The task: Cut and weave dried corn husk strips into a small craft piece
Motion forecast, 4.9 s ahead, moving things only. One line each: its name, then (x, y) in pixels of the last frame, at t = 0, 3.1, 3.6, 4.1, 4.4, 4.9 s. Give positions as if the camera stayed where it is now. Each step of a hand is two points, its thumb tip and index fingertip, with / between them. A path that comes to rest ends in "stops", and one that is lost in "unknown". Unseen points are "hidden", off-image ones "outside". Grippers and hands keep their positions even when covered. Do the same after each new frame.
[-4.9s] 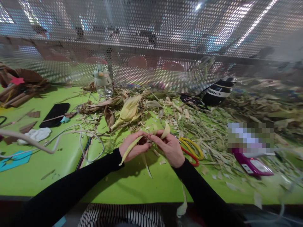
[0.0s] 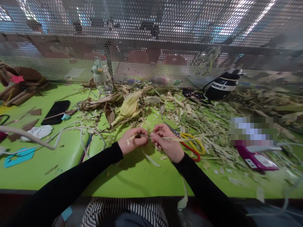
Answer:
woven corn husk strips: (149, 134) (151, 133) (151, 134) (147, 131) (145, 128) (144, 134)
left hand: (149, 140)/(148, 137) (150, 133)/(146, 134) (150, 133)/(147, 134) (146, 128)/(146, 129) (143, 124)/(143, 121) (146, 127)/(144, 126)

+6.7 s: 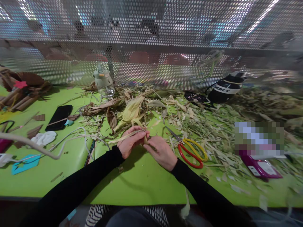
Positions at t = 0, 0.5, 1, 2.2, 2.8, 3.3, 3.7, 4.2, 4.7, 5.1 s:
left hand: (146, 132)/(141, 130) (146, 135)/(144, 132) (149, 142)/(147, 138) (148, 142)/(147, 138) (146, 135)/(144, 134) (150, 143)/(146, 142) (151, 145)/(146, 143) (149, 145)/(147, 144) (153, 141)/(148, 144) (152, 141)/(146, 142)
right hand: (144, 145)/(147, 150) (146, 145)/(145, 143) (147, 144)/(147, 144) (149, 140)/(150, 144) (152, 139)/(151, 137) (150, 141)/(148, 141) (151, 138)/(151, 140) (151, 141)/(151, 140) (173, 131)/(163, 132) (166, 131)/(163, 131)

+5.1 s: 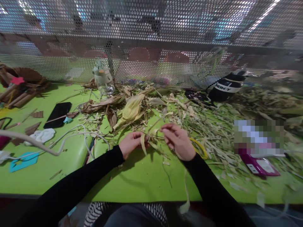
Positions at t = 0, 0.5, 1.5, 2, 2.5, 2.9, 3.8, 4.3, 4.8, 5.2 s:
woven corn husk strips: (149, 137) (152, 145) (153, 142) (151, 143) (150, 145) (150, 145) (145, 134) (148, 138) (142, 132) (151, 136)
left hand: (152, 139)/(147, 140) (157, 147)/(151, 149) (154, 143)/(148, 145) (154, 142)/(148, 145) (153, 142)/(148, 144) (152, 143)/(148, 144) (142, 133)/(141, 133) (148, 134)/(147, 135) (140, 128)/(139, 128) (148, 133)/(144, 135)
right hand: (167, 129)/(164, 129) (151, 142)/(151, 144) (164, 134)/(156, 133) (155, 141)/(154, 141) (152, 145)/(152, 146) (152, 148)/(149, 148) (151, 142)/(150, 146) (146, 143)/(146, 148) (142, 158)/(148, 162) (158, 133)/(155, 134)

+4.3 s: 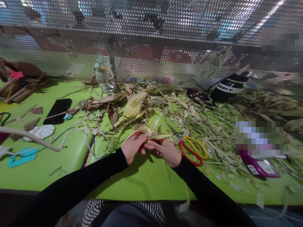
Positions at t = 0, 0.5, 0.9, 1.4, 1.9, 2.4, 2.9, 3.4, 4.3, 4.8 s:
woven corn husk strips: (150, 136) (144, 130) (152, 135) (156, 137) (156, 138) (157, 139) (156, 141) (153, 144) (159, 151) (155, 143)
left hand: (149, 133)/(149, 134) (142, 126)/(141, 126) (150, 132)/(146, 134) (156, 140)/(152, 133) (157, 142)/(153, 137) (158, 145)/(152, 143) (159, 149)/(157, 149) (158, 152)/(154, 152) (163, 156)/(162, 158) (155, 139)/(158, 148)
right hand: (147, 141)/(147, 147) (143, 157)/(149, 161) (159, 132)/(156, 133) (160, 132)/(161, 139) (161, 131)/(162, 138) (165, 131)/(162, 138) (158, 134)/(159, 137) (159, 148)/(152, 138) (158, 135)/(156, 138) (159, 135)/(164, 144)

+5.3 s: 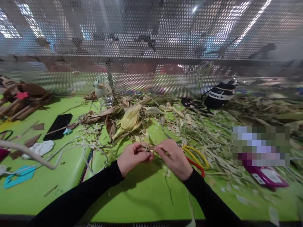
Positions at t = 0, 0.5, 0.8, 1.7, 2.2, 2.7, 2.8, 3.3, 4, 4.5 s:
woven corn husk strips: (149, 148) (150, 146) (145, 142) (151, 144) (151, 148) (152, 151) (151, 154) (149, 150) (152, 149) (152, 147)
left hand: (154, 152)/(150, 148) (150, 145)/(147, 146) (145, 140)/(144, 141) (152, 149)/(151, 144) (153, 153)/(147, 154) (156, 160)/(154, 159) (156, 161)/(154, 161) (156, 157)/(153, 159) (155, 154)/(152, 155) (153, 151)/(151, 151)
right hand: (155, 147)/(156, 153) (157, 146)/(159, 148) (149, 152)/(147, 149) (156, 141)/(154, 146) (154, 146)/(154, 151) (152, 147)/(150, 147) (150, 149)/(147, 146) (151, 149)/(151, 151) (154, 145)/(153, 148) (154, 145)/(155, 151)

